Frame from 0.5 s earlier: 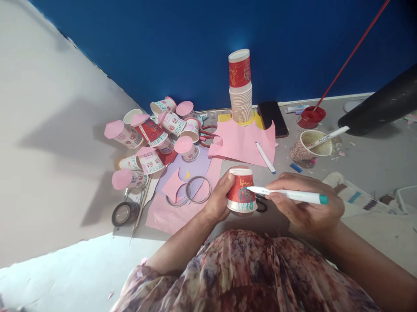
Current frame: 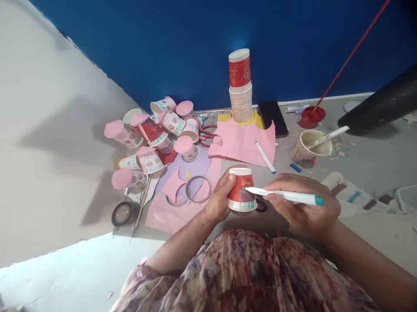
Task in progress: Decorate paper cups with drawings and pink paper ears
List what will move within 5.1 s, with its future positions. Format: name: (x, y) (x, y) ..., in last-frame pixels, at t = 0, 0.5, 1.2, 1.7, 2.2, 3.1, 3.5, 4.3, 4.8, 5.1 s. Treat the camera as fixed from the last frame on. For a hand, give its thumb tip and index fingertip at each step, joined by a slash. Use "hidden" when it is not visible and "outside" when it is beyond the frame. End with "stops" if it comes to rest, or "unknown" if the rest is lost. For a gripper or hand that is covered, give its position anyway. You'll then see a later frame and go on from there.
red paper cup with teal drawings: (242, 190) (242, 190) (240, 188) (241, 188) (239, 186) (240, 181) (245, 178) (248, 171) (223, 159) (228, 164)
white marker with teal end: (285, 195) (282, 197) (277, 205) (285, 200) (287, 193) (299, 164) (271, 161) (273, 156) (285, 150) (274, 167)
left hand: (234, 173)/(245, 170) (236, 173)/(245, 171) (233, 170)/(243, 171) (232, 168)/(244, 173) (227, 165)/(245, 174) (226, 180)/(242, 166) (238, 200)/(245, 164) (248, 195)/(238, 148) (225, 177)/(217, 140) (221, 183)/(223, 144)
right hand: (267, 194)/(264, 195) (268, 195)/(263, 198) (264, 203)/(261, 207) (268, 198)/(262, 203) (272, 194)/(268, 196) (289, 162)/(280, 157) (261, 208)/(261, 155) (256, 195)/(262, 149) (278, 153)/(265, 144) (261, 171)/(256, 165)

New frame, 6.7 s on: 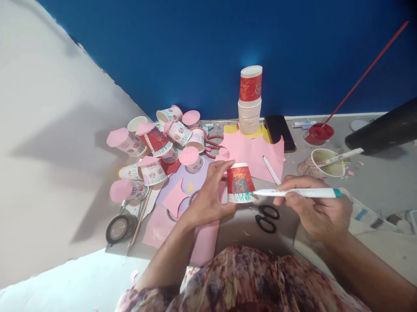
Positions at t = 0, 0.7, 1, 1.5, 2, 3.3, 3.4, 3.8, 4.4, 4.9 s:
red paper cup with teal drawings: (240, 183) (241, 188) (240, 188) (242, 188) (246, 185) (255, 190) (255, 190) (255, 193) (242, 185) (243, 187)
white marker with teal end: (296, 192) (280, 203) (280, 204) (284, 204) (303, 186) (274, 175) (273, 175) (272, 178) (303, 187) (290, 200)
left hand: (235, 204)/(238, 164) (252, 212)/(245, 168) (251, 211)/(243, 167) (247, 210)/(243, 168) (236, 203)/(241, 166) (254, 218)/(247, 171) (255, 218)/(245, 168) (256, 222)/(249, 172) (242, 206)/(243, 165) (242, 207)/(245, 169)
right hand: (282, 193)/(277, 193) (266, 202)/(262, 204) (267, 203)/(263, 205) (270, 203)/(266, 204) (290, 183)/(284, 182) (261, 218)/(262, 168) (260, 215)/(261, 168) (263, 217)/(259, 170) (290, 190)/(280, 180) (276, 199)/(273, 203)

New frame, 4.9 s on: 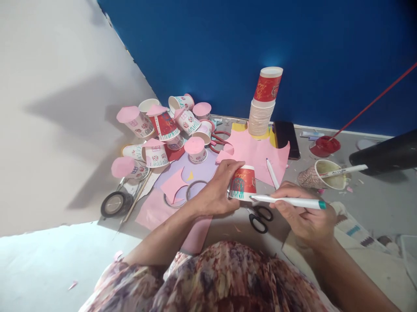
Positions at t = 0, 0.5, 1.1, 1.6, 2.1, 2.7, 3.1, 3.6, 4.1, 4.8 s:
red paper cup with teal drawings: (243, 183) (244, 185) (244, 184) (245, 184) (248, 181) (251, 181) (252, 178) (254, 179) (260, 183) (257, 190)
white marker with teal end: (288, 201) (286, 202) (286, 202) (290, 200) (298, 205) (309, 202) (318, 202) (323, 197) (300, 177) (292, 185)
left hand: (238, 203)/(248, 166) (240, 204)/(251, 167) (242, 204)/(251, 167) (240, 204)/(250, 167) (239, 201)/(247, 165) (244, 202)/(244, 165) (250, 201)/(242, 163) (253, 201)/(243, 161) (257, 210)/(248, 163) (252, 216)/(251, 166)
right hand: (274, 199)/(271, 202) (273, 199)/(269, 203) (271, 201)/(269, 203) (276, 200)/(273, 202) (280, 202)/(276, 202) (292, 199)/(287, 200) (299, 199)/(295, 199) (307, 194)/(300, 197) (278, 201)/(287, 165) (269, 208)/(278, 173)

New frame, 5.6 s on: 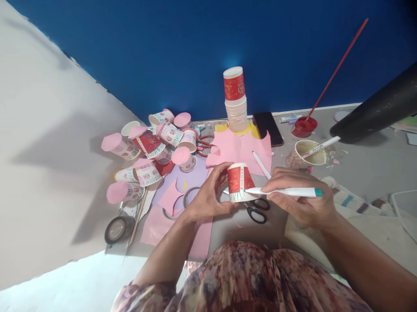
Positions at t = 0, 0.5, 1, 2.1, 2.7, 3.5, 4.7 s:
red paper cup with teal drawings: (240, 183) (242, 180) (242, 180) (241, 179) (244, 180) (254, 218) (255, 209)
white marker with teal end: (283, 192) (291, 189) (293, 188) (303, 183) (306, 176) (265, 171) (272, 168)
left hand: (241, 208)/(234, 167) (241, 205)/(233, 164) (242, 204)/(232, 166) (243, 203)/(228, 164) (244, 203)/(231, 164) (251, 215)/(250, 173) (239, 195)/(238, 193)
right hand: (269, 194)/(264, 196) (273, 193)/(270, 194) (276, 190)/(272, 193) (287, 180)/(279, 190) (289, 178)/(278, 175) (255, 188)/(252, 161) (263, 172)/(258, 160)

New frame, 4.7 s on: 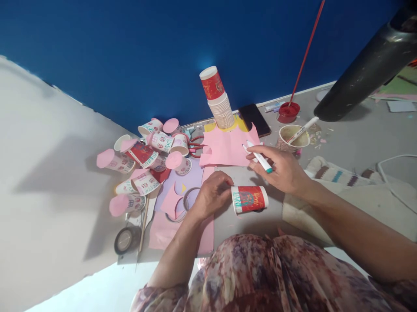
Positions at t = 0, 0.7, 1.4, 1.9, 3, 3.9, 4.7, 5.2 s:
red paper cup with teal drawings: (250, 199) (236, 173) (227, 172) (229, 174) (228, 175) (230, 180) (233, 184) (239, 174)
white marker with teal end: (259, 158) (249, 160) (268, 174) (260, 182) (267, 173) (257, 180) (243, 168) (249, 158)
left hand: (233, 188)/(232, 187) (229, 185)/(224, 171) (236, 190)/(220, 157) (239, 191)/(223, 159) (238, 190)/(223, 160) (242, 194)/(228, 163) (247, 202)/(216, 158) (241, 205)/(226, 159)
right hand: (251, 163)/(245, 153) (243, 187)/(239, 152) (257, 177)/(248, 177) (249, 182)/(247, 189) (255, 175)/(253, 180) (248, 183)/(247, 187) (242, 205)/(232, 164) (256, 190)/(241, 151)

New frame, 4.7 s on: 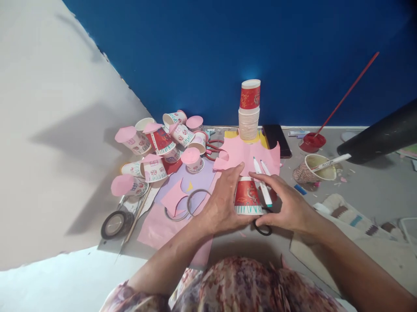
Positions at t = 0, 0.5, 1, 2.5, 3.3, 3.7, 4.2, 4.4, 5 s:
red paper cup with teal drawings: (248, 196) (260, 188) (254, 192) (241, 183) (245, 189) (245, 190) (245, 191) (246, 191) (245, 183)
white marker with teal end: (263, 183) (276, 175) (271, 178) (279, 210) (281, 213) (277, 214) (276, 214) (277, 211) (301, 199)
left hand: (261, 219)/(243, 164) (264, 221)/(250, 168) (252, 212)/(249, 169) (244, 200)/(237, 164) (246, 204)/(242, 168) (244, 205)/(246, 171) (246, 204)/(247, 172) (247, 205)/(246, 172) (246, 199)/(236, 163)
right hand: (253, 221)/(251, 176) (280, 209)/(265, 165) (260, 213)/(259, 171) (269, 205)/(261, 207) (267, 208)/(265, 216) (265, 210)/(262, 217) (265, 209)/(260, 213) (266, 207)/(263, 214) (287, 193)/(282, 198)

